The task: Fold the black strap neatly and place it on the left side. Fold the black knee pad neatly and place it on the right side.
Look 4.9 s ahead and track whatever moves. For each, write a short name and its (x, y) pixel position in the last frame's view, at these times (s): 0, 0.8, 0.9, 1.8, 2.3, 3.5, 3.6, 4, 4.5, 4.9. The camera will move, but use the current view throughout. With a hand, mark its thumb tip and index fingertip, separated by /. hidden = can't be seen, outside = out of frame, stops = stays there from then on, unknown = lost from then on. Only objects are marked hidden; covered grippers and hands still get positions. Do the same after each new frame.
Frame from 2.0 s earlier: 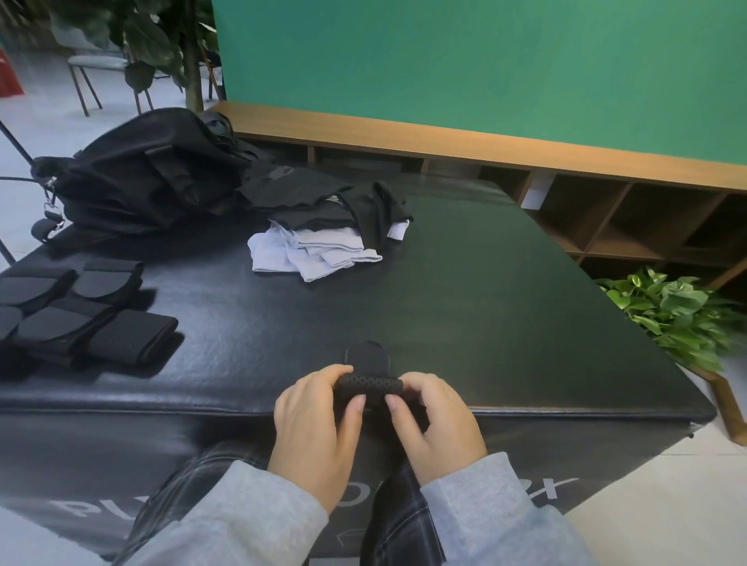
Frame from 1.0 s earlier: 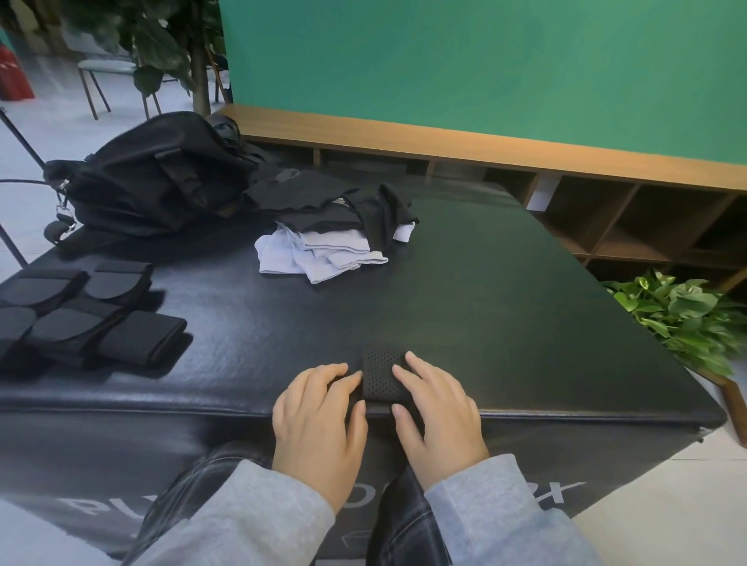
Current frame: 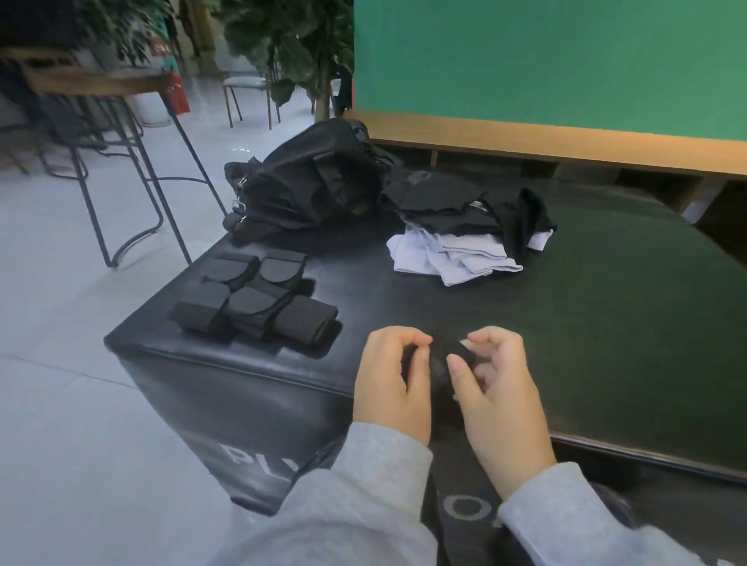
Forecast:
black velcro strap: (441, 364) (367, 325) (366, 324) (303, 308) (287, 297) stops
black knee pad with gray ring: (446, 198) (446, 198) (446, 198) (446, 198) (446, 198) (446, 198) (435, 202) (450, 207) (457, 257) (472, 292)
left hand: (421, 347)/(434, 343) (305, 335)/(305, 321) (307, 336)/(306, 325) (260, 313)/(229, 286) (250, 301)/(238, 282) (418, 281)/(404, 257) (417, 281)/(405, 260) (419, 284)/(404, 250) (430, 333)/(449, 277) (440, 360)/(460, 353)
right hand: (448, 357)/(463, 343) (357, 339)/(371, 316) (354, 341)/(365, 315) (303, 332)/(298, 310) (295, 317)/(289, 295) (445, 216)/(441, 210) (448, 214)/(446, 195) (471, 176)/(466, 180) (490, 306)/(476, 300) (536, 384)/(510, 341)

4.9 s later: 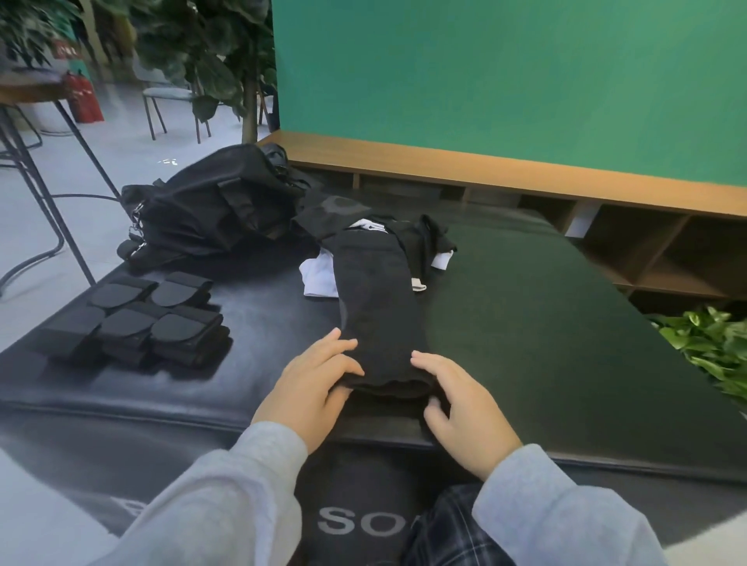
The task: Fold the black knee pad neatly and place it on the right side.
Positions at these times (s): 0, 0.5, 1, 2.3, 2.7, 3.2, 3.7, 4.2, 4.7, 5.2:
black knee pad with gray ring: (379, 313) (377, 326) (374, 329) (405, 356) (409, 365) (398, 372) (403, 374) (403, 361) (404, 355) (410, 359)
left hand: (344, 383)/(362, 375) (349, 370)/(350, 357) (341, 356)/(336, 340) (339, 402)/(362, 386) (364, 382)/(363, 342) (373, 385)/(364, 326) (390, 439)/(387, 395) (367, 386)/(363, 385) (368, 364)/(359, 355) (381, 382)/(380, 343)
right hand: (431, 398)/(407, 359) (421, 374)/(422, 387) (416, 351)/(419, 367) (430, 355)/(426, 349) (441, 359)/(449, 396) (419, 376)/(402, 379) (427, 381)/(410, 375) (416, 400)/(420, 393) (433, 368)/(439, 377) (429, 381)/(425, 361)

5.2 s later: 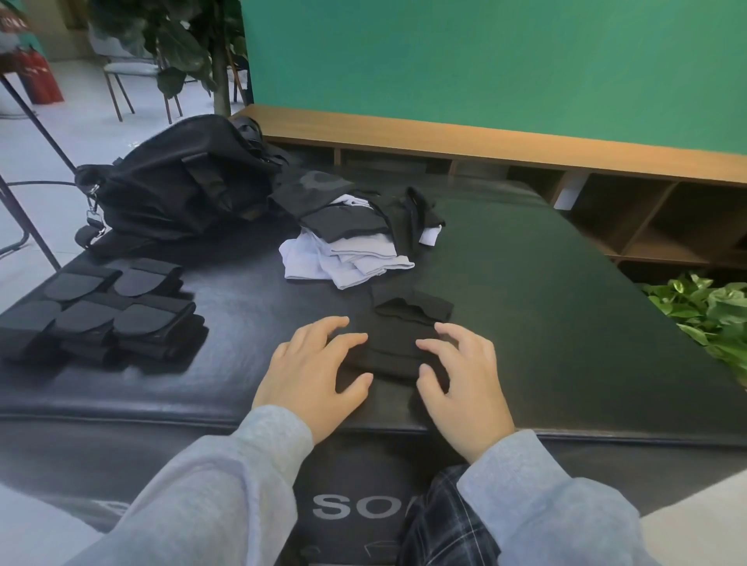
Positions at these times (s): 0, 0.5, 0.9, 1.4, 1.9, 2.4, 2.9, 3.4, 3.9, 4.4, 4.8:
black knee pad with gray ring: (399, 341) (399, 349) (397, 348) (404, 342) (403, 346) (397, 345) (452, 319) (522, 265) (520, 243) stops
left hand: (369, 366)/(367, 326) (350, 364)/(359, 354) (358, 349)/(359, 343) (380, 319)/(360, 334) (379, 327)/(361, 354) (363, 325)/(358, 328) (402, 331)/(389, 284) (401, 299)/(381, 273) (392, 317)/(378, 298) (388, 300)/(371, 272) (343, 237)/(320, 203)
right hand: (420, 362)/(415, 342) (433, 365)/(423, 355) (438, 351)/(431, 352) (448, 325)/(450, 343) (447, 327)/(446, 321) (430, 341)/(417, 325) (466, 331)/(443, 329) (503, 279)/(514, 256) (493, 270)/(508, 235) (474, 308)/(473, 268) (424, 337)/(419, 312)

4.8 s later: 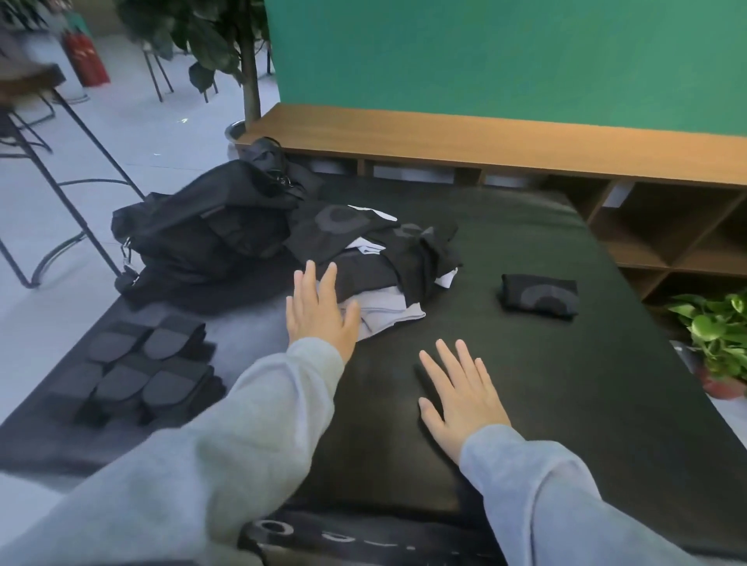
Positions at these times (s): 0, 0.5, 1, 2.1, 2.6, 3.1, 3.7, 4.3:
black knee pad with gray ring: (333, 229) (327, 227) (354, 273) (384, 402) (388, 405) (389, 399) (395, 397) (431, 425)
left hand: (350, 299)/(328, 263) (339, 264)/(320, 258) (368, 369)/(371, 339) (352, 478)/(365, 469) (356, 476)/(361, 462) (350, 434)/(344, 417) (372, 473)/(377, 467) (386, 473)/(392, 449)
right hand: (425, 402)/(426, 367) (422, 404)/(422, 378) (418, 368)/(434, 316) (417, 498)/(401, 455) (409, 470)/(410, 462) (416, 446)/(433, 457) (401, 436)/(414, 407) (455, 432)/(451, 403)

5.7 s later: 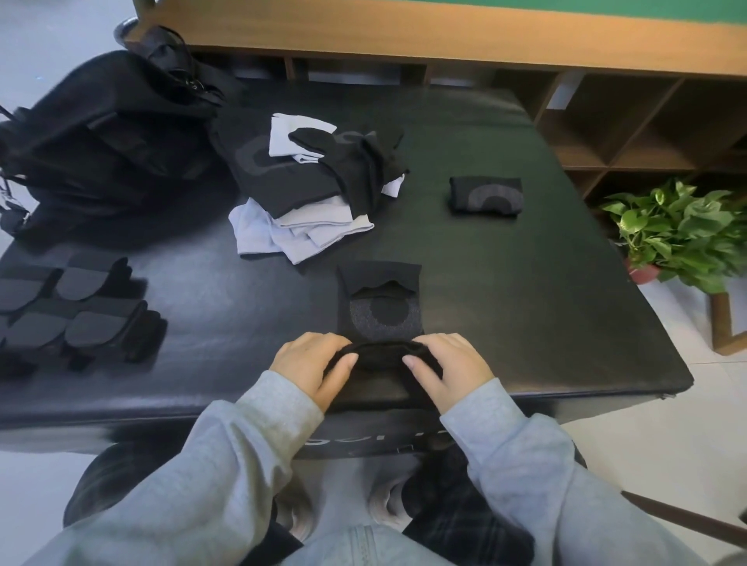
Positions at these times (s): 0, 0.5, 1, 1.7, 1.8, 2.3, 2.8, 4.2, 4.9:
black knee pad with gray ring: (381, 317) (380, 315) (381, 314) (381, 323) (378, 336) (379, 356) (376, 345) (481, 261) (481, 217)
left hand: (356, 350)/(352, 347) (343, 351)/(339, 341) (352, 346)/(365, 336) (345, 358)/(359, 330) (352, 378)/(357, 354) (365, 379)/(362, 364) (342, 327)/(340, 311) (367, 306)/(363, 298) (351, 296)/(343, 285)
right hand: (403, 352)/(407, 335) (418, 351)/(410, 331) (433, 351)/(416, 328) (414, 355)/(405, 336) (410, 369)/(405, 361) (414, 362)/(403, 348) (408, 321)/(419, 337) (454, 282)/(466, 248) (457, 236)/(471, 208)

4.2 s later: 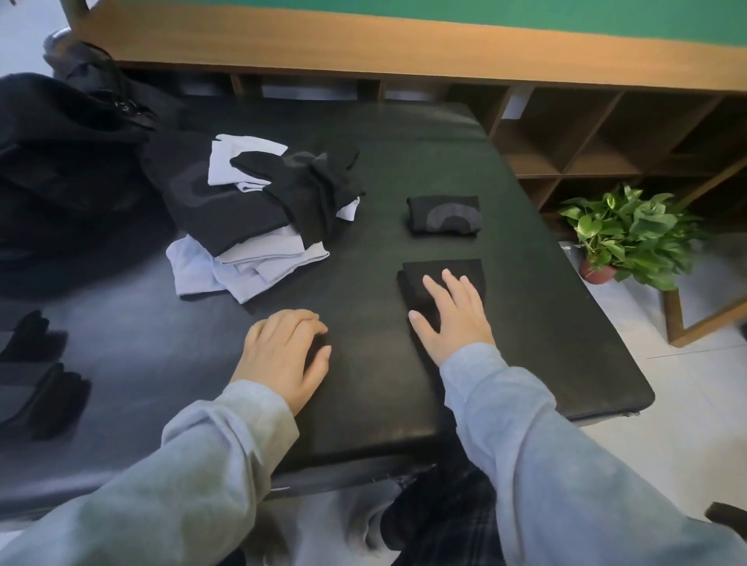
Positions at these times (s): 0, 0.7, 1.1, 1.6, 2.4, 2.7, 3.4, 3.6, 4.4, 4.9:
black knee pad with gray ring: (441, 287) (440, 239) (442, 238) stops
black knee pad with gray ring: (208, 201) (208, 201) (208, 201) (208, 201) (210, 199) (219, 232) (244, 340) (245, 348) (246, 340) (247, 337)
left hand: (322, 346)/(319, 336) (304, 336)/(297, 322) (305, 338)/(301, 321) (269, 296)/(265, 259) (245, 263)/(228, 221) (250, 335)/(246, 301) (230, 451)/(257, 434) (234, 455)/(233, 419) (216, 399)/(198, 372) (207, 430)/(228, 404)
right hand: (415, 310)/(426, 273) (416, 259)/(429, 229) (426, 259)/(442, 233) (406, 306)/(423, 271) (387, 350)/(393, 323) (389, 358)/(389, 328) (312, 414)/(286, 392) (306, 412)/(288, 401) (289, 374)/(301, 382) (283, 376)/(285, 350)

